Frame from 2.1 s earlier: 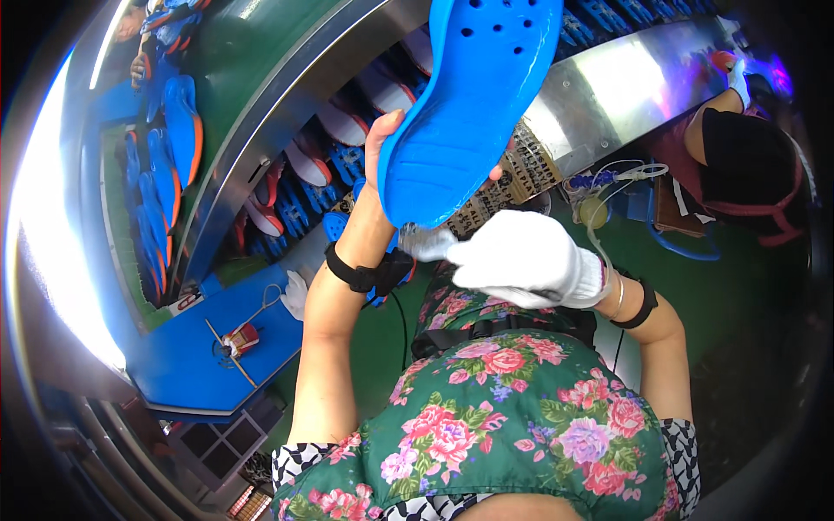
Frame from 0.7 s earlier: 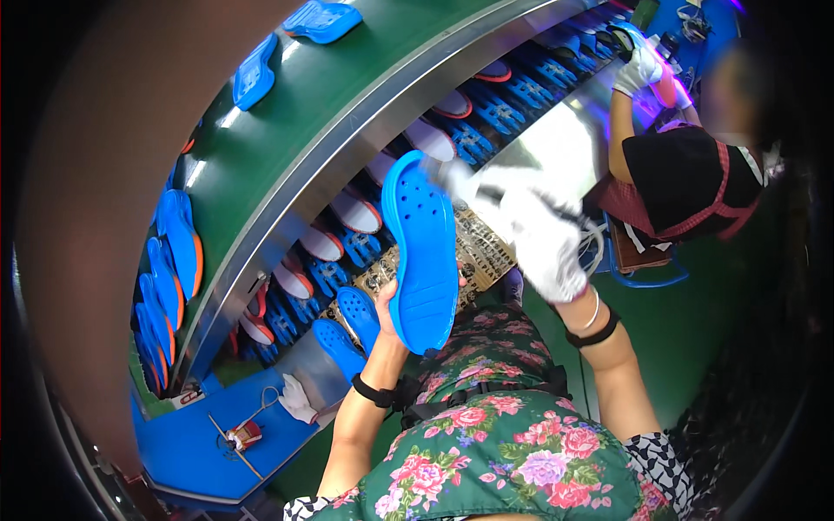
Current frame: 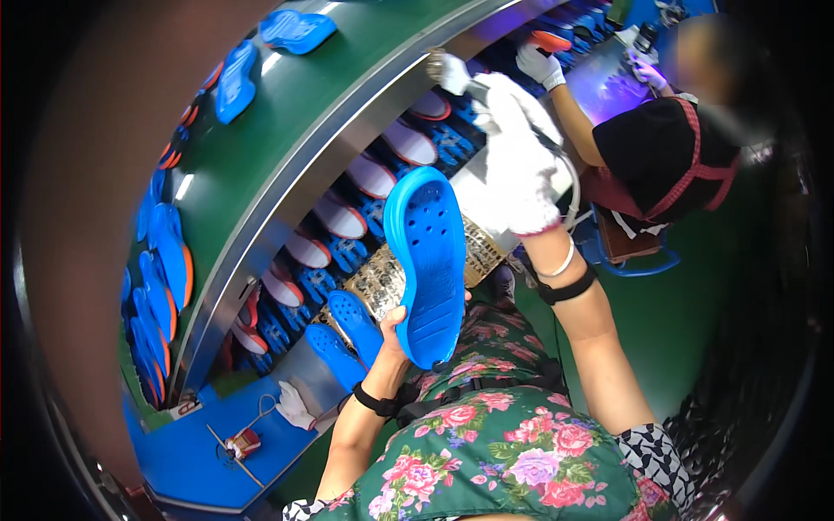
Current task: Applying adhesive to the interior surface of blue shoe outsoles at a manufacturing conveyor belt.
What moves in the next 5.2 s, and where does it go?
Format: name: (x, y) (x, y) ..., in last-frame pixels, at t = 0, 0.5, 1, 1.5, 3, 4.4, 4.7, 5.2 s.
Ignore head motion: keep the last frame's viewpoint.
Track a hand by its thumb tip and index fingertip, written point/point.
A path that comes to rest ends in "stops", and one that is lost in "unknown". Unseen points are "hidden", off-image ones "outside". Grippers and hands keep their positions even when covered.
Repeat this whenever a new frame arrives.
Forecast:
adhesive brush with tube: (477, 91) (452, 223) (422, 274) (438, 259) (397, 239) (425, 259) (425, 268) (423, 295)
blue outsole with orange edge: (429, 267) (231, 295) (196, 213) stops
blue outsole with orange edge: (236, 81) (236, 81) (236, 81) (236, 81) (402, 271) (399, 259) (392, 245) (391, 220)
left hand: (401, 311)/(448, 270) (199, 339)/(246, 252) (211, 253)/(162, 282) (249, 121)/(205, 108) (354, 280)/(393, 243) (337, 281)/(379, 244) (326, 280)/(397, 242) (305, 271)/(393, 211)
right hand: (499, 100)/(488, 81) (467, 223)/(456, 214) (431, 274)/(424, 262) (448, 258)/(442, 248) (425, 262)/(412, 244) (443, 295)/(433, 284) (448, 297)/(437, 288) (446, 313)/(437, 305)

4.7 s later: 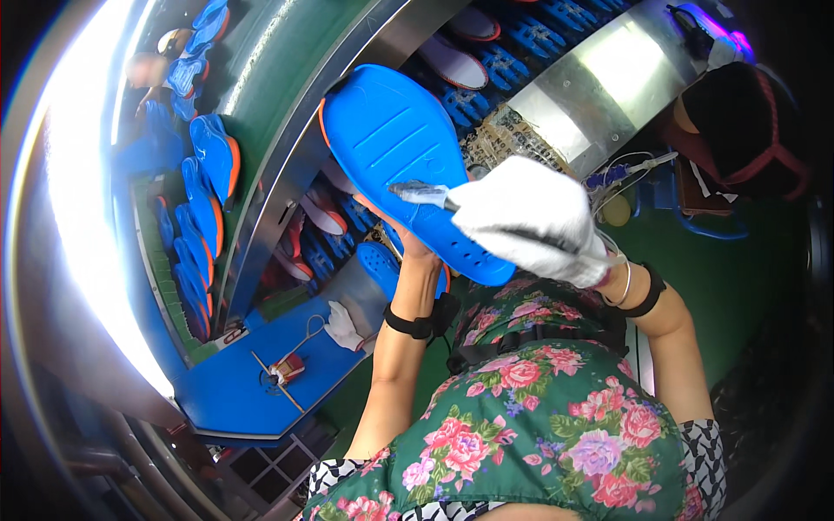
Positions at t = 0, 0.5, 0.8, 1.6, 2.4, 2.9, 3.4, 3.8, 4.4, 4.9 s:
adhesive brush with tube: (452, 201) (448, 234) (460, 230) (462, 231) (505, 128) (485, 134) (496, 72) (492, 101) (476, 163) (468, 188)
blue outsole with orange edge: (410, 173) (381, 156) (369, 159) (428, 145) (299, 68) (446, 145) (497, 159) (488, 166) (441, 146) (417, 111)
left hand: (354, 209)/(436, 165) (325, 203)/(422, 131) (316, 200)/(402, 142) (346, 125)/(460, 108) (256, 106)/(281, 47) (367, 193)/(445, 150) (444, 185)/(528, 156) (446, 203)/(510, 164) (418, 178)/(475, 131) (379, 155)/(475, 87)
right hand: (480, 237)/(465, 226) (476, 256)/(462, 247) (477, 251)/(469, 233) (488, 261)/(471, 251) (534, 125)/(516, 103) (516, 135)/(488, 117) (529, 124)/(514, 93) (526, 154)/(503, 127) (509, 193)/(501, 177) (485, 226)/(463, 211)

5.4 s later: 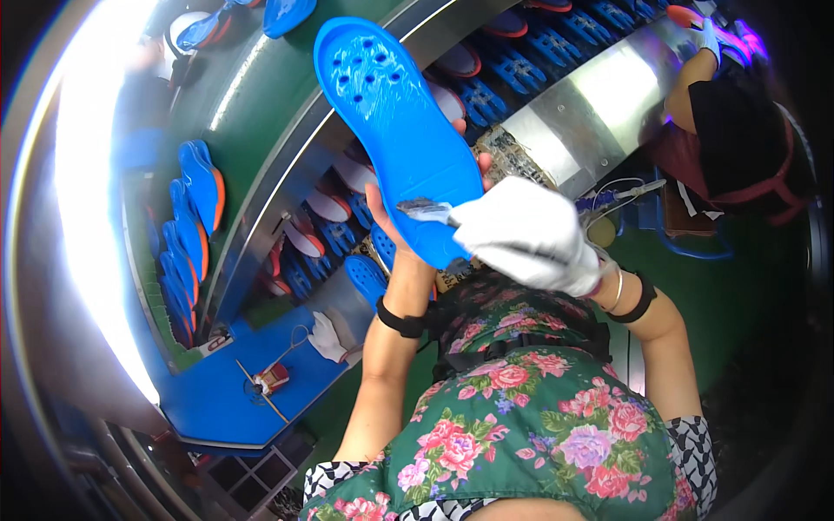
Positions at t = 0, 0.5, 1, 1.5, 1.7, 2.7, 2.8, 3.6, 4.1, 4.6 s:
adhesive brush with tube: (453, 216) (452, 280) (460, 240) (456, 274) (463, 270) (457, 237) (458, 248) (493, 212) (517, 192) (465, 183)
blue outsole with orange edge: (401, 141) (410, 141) (439, 143) (451, 135) (439, 138) (228, 178) (223, 152) stops
blue outsole with orange edge: (288, 13) (288, 13) (288, 13) (288, 13) (288, 13) (288, 13) (288, 13) (288, 13) (332, 60) (414, 167)
left hand: (354, 183)/(451, 126) (353, 167)/(446, 122) (359, 171)/(467, 128) (380, 152)/(470, 132) (374, 159)/(458, 139) (204, 225)/(236, 158) (228, 217)/(259, 160) (310, 53)/(249, 50) (279, 187)/(278, 186) (402, 222)/(411, 184)
right hand: (477, 250)/(463, 240) (477, 297)/(466, 287) (485, 266)/(470, 256) (483, 294)/(468, 286) (488, 279)/(477, 264) (471, 243)/(462, 229) (472, 252)/(463, 239) (504, 215)/(495, 205) (531, 194)/(520, 182) (488, 198)/(476, 170)

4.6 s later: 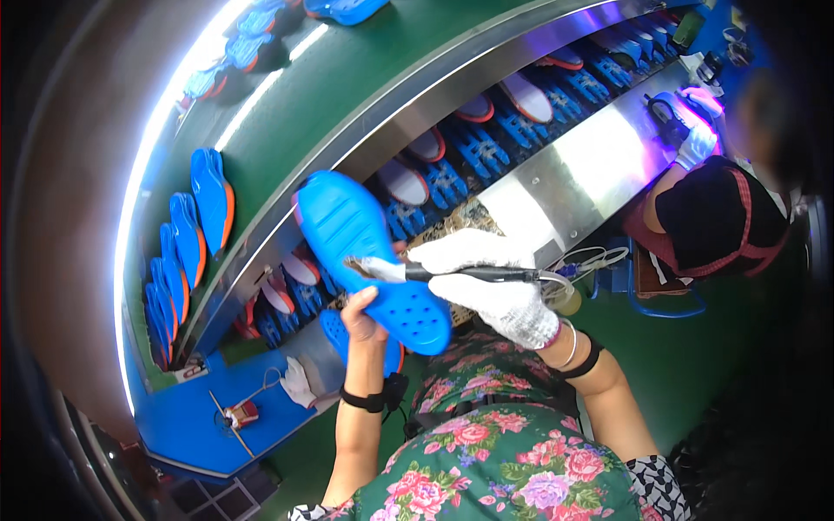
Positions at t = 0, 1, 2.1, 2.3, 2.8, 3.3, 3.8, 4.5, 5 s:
adhesive brush with tube: (417, 272) (396, 263) (415, 323) (412, 319) (425, 312) (429, 338) (424, 353) (466, 239) (424, 236)
blue outsole with orange edge: (367, 260) (424, 266) (379, 260) (370, 250) (348, 255) (365, 229) (417, 231) (296, 132) (396, 237)
left hand: (368, 292)/(381, 253) (361, 276)/(427, 245) (318, 281)/(418, 259) (315, 274)/(416, 254) (302, 279)/(381, 244) (300, 241)/(394, 215) (344, 201)/(442, 212) (253, 158)/(272, 112) (348, 283)/(417, 234)
right hand: (437, 287)/(428, 261) (420, 307)/(402, 288) (438, 344)/(426, 328) (431, 346)/(415, 340) (445, 337)/(440, 330) (444, 361)/(433, 357) (448, 367)/(439, 363) (496, 236)/(478, 214) (448, 243)/(433, 225)

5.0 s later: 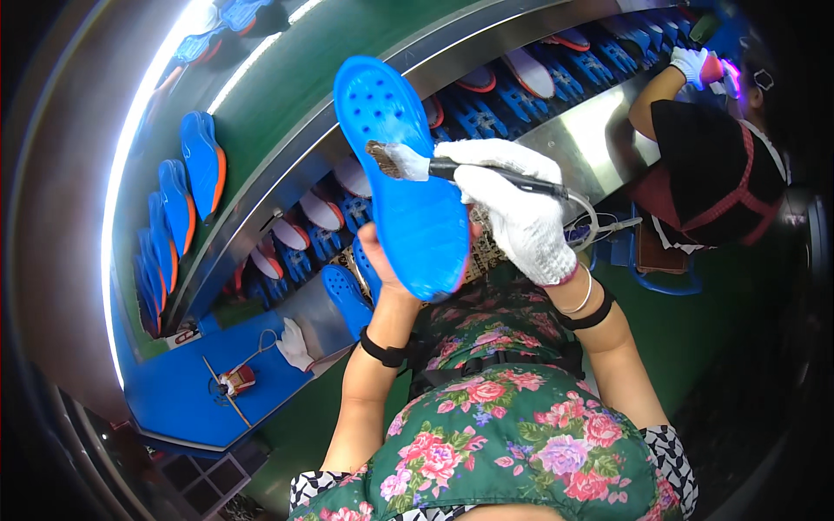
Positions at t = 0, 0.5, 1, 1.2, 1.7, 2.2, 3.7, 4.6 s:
adhesive brush with tube: (443, 168) (431, 167) (432, 215) (426, 215) (436, 213) (440, 243) (442, 232) (451, 242)
blue outsole with orange edge: (404, 182) (440, 214) (414, 195) (404, 181) (382, 160) (388, 151) (414, 172) hidden
left hand: (353, 227)/(426, 178) (416, 244)/(456, 215) (389, 226)/(439, 199) (384, 222)/(458, 186) (341, 200)/(419, 148) (328, 190)/(426, 136) (355, 190)/(428, 169) (227, 173)/(262, 121)
right hand: (467, 176)/(451, 158) (448, 221)/(424, 196) (460, 247)/(452, 229) (447, 261)/(431, 242) (459, 252)/(450, 236) (459, 264)/(453, 248) (459, 242)/(450, 225) (466, 243)/(455, 231)

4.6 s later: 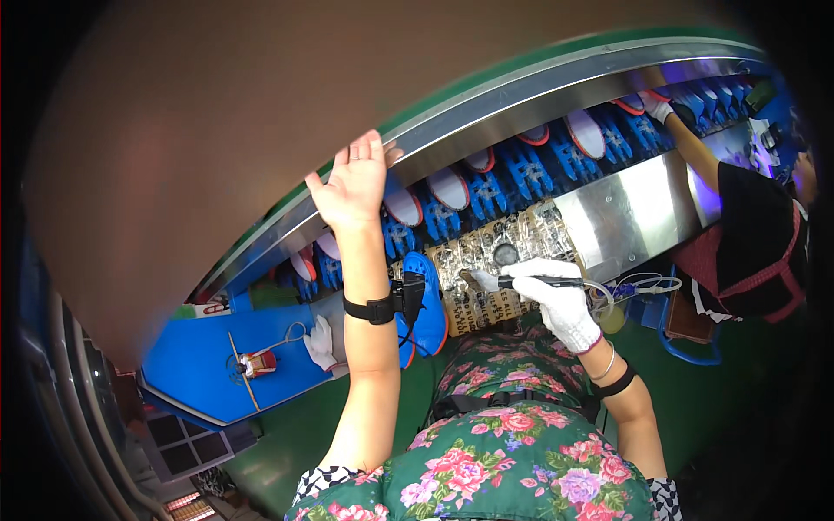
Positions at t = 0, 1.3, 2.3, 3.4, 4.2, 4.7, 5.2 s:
adhesive brush with tube: (507, 281) (524, 243) (471, 276) (502, 283) (491, 325) (491, 315) (558, 246)
blue outsole with orange edge: hidden (468, 217) (484, 249) (445, 226) (445, 209) (491, 224) (434, 142)
left hand: (300, 169)/(344, 127) (469, 267)/(470, 209) (416, 264)/(476, 243) (387, 241)/(491, 235) (382, 213)/(479, 192) (421, 180)/(512, 205) (381, 124)/(454, 108)
right hand: (520, 285)/(511, 272) (541, 264)/(533, 236) (491, 315)/(474, 299) (511, 318)/(506, 303) (503, 348)/(500, 341) (509, 345)/(499, 331) (583, 251)/(569, 235)

